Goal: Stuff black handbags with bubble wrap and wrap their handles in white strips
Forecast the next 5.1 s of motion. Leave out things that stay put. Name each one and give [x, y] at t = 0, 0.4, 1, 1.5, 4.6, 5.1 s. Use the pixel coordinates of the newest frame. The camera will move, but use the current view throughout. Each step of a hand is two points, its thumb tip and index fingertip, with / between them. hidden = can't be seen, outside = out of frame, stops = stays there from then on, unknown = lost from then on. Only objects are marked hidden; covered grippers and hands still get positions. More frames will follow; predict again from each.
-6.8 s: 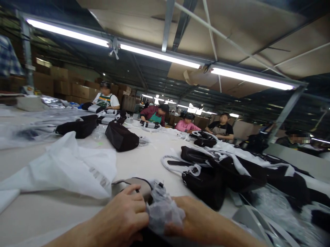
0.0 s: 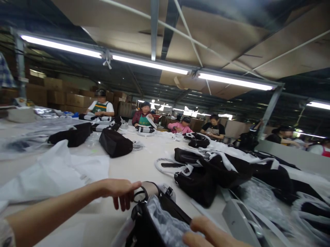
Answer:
black handbag with white-wrapped handles: [155, 225] [151, 210] [148, 215] [154, 218] [153, 202] [154, 193]
left hand: [145, 180]/[135, 203] [153, 184]/[159, 179] [148, 198]/[148, 200] [144, 194]/[149, 197] [158, 172]/[151, 168] [160, 163]/[167, 156]

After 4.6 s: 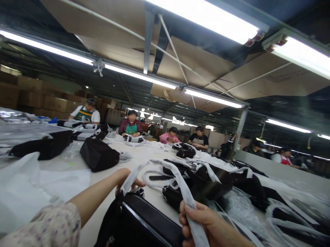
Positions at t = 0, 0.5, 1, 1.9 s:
black handbag with white-wrapped handles: [140, 225] [141, 214] [136, 206] [138, 204]
left hand: [147, 188]/[139, 184] [149, 178]/[156, 170] [149, 179]/[151, 174] [151, 216]/[145, 207]
right hand: [181, 205]/[181, 210] [201, 200]/[198, 204] [195, 201]/[185, 183] [197, 198]/[186, 187]

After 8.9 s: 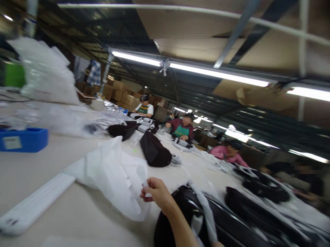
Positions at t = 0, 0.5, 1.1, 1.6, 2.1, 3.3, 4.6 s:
black handbag with white-wrapped handles: [188, 221] outside outside outside outside outside outside
small white wrapping strip: hidden hidden [305, 204] outside outside outside [325, 178]

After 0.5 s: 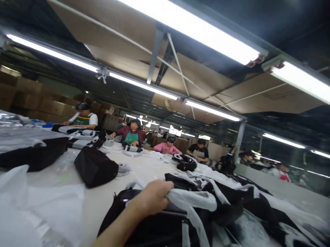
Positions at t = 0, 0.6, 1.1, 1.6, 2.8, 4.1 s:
black handbag with white-wrapped handles: [152, 225] [157, 214] [157, 212] [164, 223] [170, 226] [161, 223]
small white wrapping strip: hidden [176, 169] [183, 160] [185, 158] [183, 151] [173, 153]
left hand: [171, 199]/[173, 200] [155, 159]/[160, 156] [179, 145]/[173, 156] [195, 172]/[185, 166] [187, 155]/[182, 162] [164, 153]/[169, 155]

